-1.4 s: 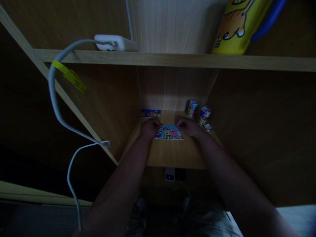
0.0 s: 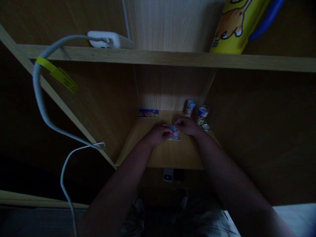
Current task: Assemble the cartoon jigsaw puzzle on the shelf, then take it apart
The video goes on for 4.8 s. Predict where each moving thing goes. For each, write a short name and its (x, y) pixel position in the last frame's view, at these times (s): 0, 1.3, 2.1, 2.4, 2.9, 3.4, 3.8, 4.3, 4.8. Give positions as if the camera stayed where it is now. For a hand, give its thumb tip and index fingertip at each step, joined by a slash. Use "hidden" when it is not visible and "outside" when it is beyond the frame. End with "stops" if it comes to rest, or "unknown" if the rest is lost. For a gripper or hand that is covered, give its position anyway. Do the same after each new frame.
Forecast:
left hand: (174, 135)/(174, 135) (175, 137)/(176, 134) (172, 133)/(173, 129) (172, 133)/(174, 129) (173, 135)/(175, 130) (172, 134)/(173, 131) (164, 128)/(166, 126) (168, 132)/(163, 131) (166, 131)/(163, 127)
right hand: (175, 125)/(175, 126) (176, 123)/(174, 124) (183, 125)/(179, 125) (180, 124)/(175, 125) (180, 124)/(176, 125) (183, 125)/(178, 126) (183, 126)/(178, 129) (174, 132)/(173, 132) (172, 135)/(171, 133)

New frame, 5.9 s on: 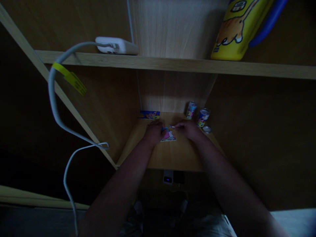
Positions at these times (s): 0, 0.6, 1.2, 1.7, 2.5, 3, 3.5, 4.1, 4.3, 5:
small multicolored jigsaw piece: hidden hidden hidden (172, 132) (173, 135) (176, 132) (171, 127) (171, 126) (171, 126) (174, 129)
left hand: (166, 131)/(163, 129) (167, 132)/(164, 129) (167, 132)/(164, 129) (166, 131)/(163, 129) (167, 131)/(164, 129) (164, 130)/(163, 129) (170, 132)/(170, 133) (171, 131)/(171, 133) (171, 130)/(170, 134) (168, 127)/(167, 132)
right hand: (175, 128)/(174, 129) (170, 133)/(171, 135) (171, 131)/(172, 132) (172, 137)/(173, 136) (174, 137)/(175, 135) (176, 133)/(177, 132) (172, 127)/(174, 127) (172, 127)/(173, 126) (172, 127)/(172, 125) (176, 129)/(174, 129)

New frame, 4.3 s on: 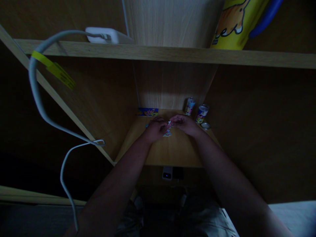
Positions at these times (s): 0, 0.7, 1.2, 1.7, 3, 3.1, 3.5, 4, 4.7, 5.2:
left hand: (169, 127)/(168, 130) (166, 124)/(165, 129) (170, 128)/(168, 131) (164, 129)/(166, 130) (164, 129)/(166, 131) (163, 129)/(166, 130) (162, 127)/(164, 128) (161, 130)/(164, 134) (162, 128)/(166, 131) (157, 126)/(160, 122)
right hand: (170, 124)/(170, 122) (174, 126)/(173, 126) (170, 126)/(170, 126) (186, 124)/(184, 125) (168, 136)/(170, 132) (168, 135)/(171, 131) (172, 126)/(172, 126) (186, 122)/(186, 122) (177, 130)/(171, 134) (182, 124)/(178, 127)

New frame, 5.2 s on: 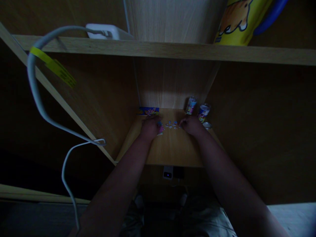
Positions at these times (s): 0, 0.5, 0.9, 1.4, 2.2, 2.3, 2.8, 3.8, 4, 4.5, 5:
cartoon jigsaw puzzle: (160, 129) (159, 132) (161, 133) (162, 133) (161, 134) (161, 134) (162, 134) (162, 135) (161, 135) (160, 135) (161, 138)
left hand: (157, 126)/(161, 121) (156, 125)/(158, 127) (158, 125)/(163, 126) (160, 126)/(161, 125) (160, 126)/(162, 126) (161, 127)/(164, 127) (162, 129)/(167, 128) (161, 128)/(165, 128) (159, 127)/(165, 122) (158, 126)/(160, 127) (159, 132)/(161, 130)
right hand: (183, 124)/(179, 126) (171, 127)/(167, 125) (164, 132)/(165, 126) (164, 131)/(166, 127) (177, 119)/(175, 118) (180, 118)/(178, 118) (182, 118)/(180, 117) (171, 126)/(166, 125) (171, 126)/(166, 126) (169, 130)/(165, 132) (163, 137)/(163, 135)

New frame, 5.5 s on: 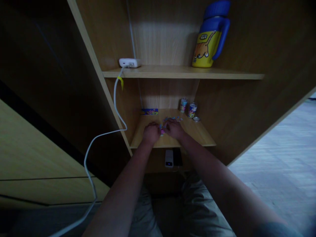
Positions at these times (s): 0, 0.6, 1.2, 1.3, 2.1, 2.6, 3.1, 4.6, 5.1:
left hand: (158, 129)/(159, 130) (163, 130)/(163, 130) (165, 132)/(167, 132) (166, 131)/(167, 132) (163, 130)/(164, 131) (164, 130)/(165, 131) (162, 129)/(163, 130) (162, 129)/(163, 130) (159, 127)/(158, 129)
right hand: (164, 129)/(165, 127) (167, 126)/(167, 126) (167, 126)/(167, 127) (167, 125)/(167, 126) (165, 127)/(167, 127) (166, 128)/(166, 128) (170, 125)/(168, 124) (178, 123)/(176, 123) (174, 125)/(172, 124)

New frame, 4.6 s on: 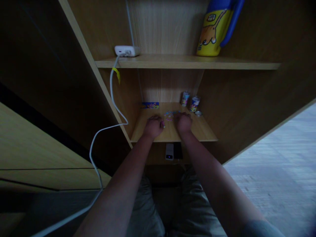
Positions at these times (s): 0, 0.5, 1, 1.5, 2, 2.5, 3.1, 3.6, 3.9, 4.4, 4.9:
left hand: (162, 123)/(163, 124) (159, 122)/(158, 123) (158, 121)/(156, 122) (163, 123)/(162, 122) (161, 123)/(160, 121) (162, 124)/(160, 122) (162, 124)/(161, 122) (162, 124)/(161, 122) (162, 124)/(162, 121) (159, 126)/(165, 125) (160, 126)/(165, 126)
right hand: (179, 118)/(176, 118) (174, 119)/(172, 118) (171, 122)/(168, 119) (169, 121)/(169, 117) (168, 124)/(168, 120) (168, 123)/(167, 122) (166, 123)/(166, 121) (167, 121)/(166, 121) (170, 119)/(169, 120) (171, 119)/(169, 118) (166, 123)/(166, 122)

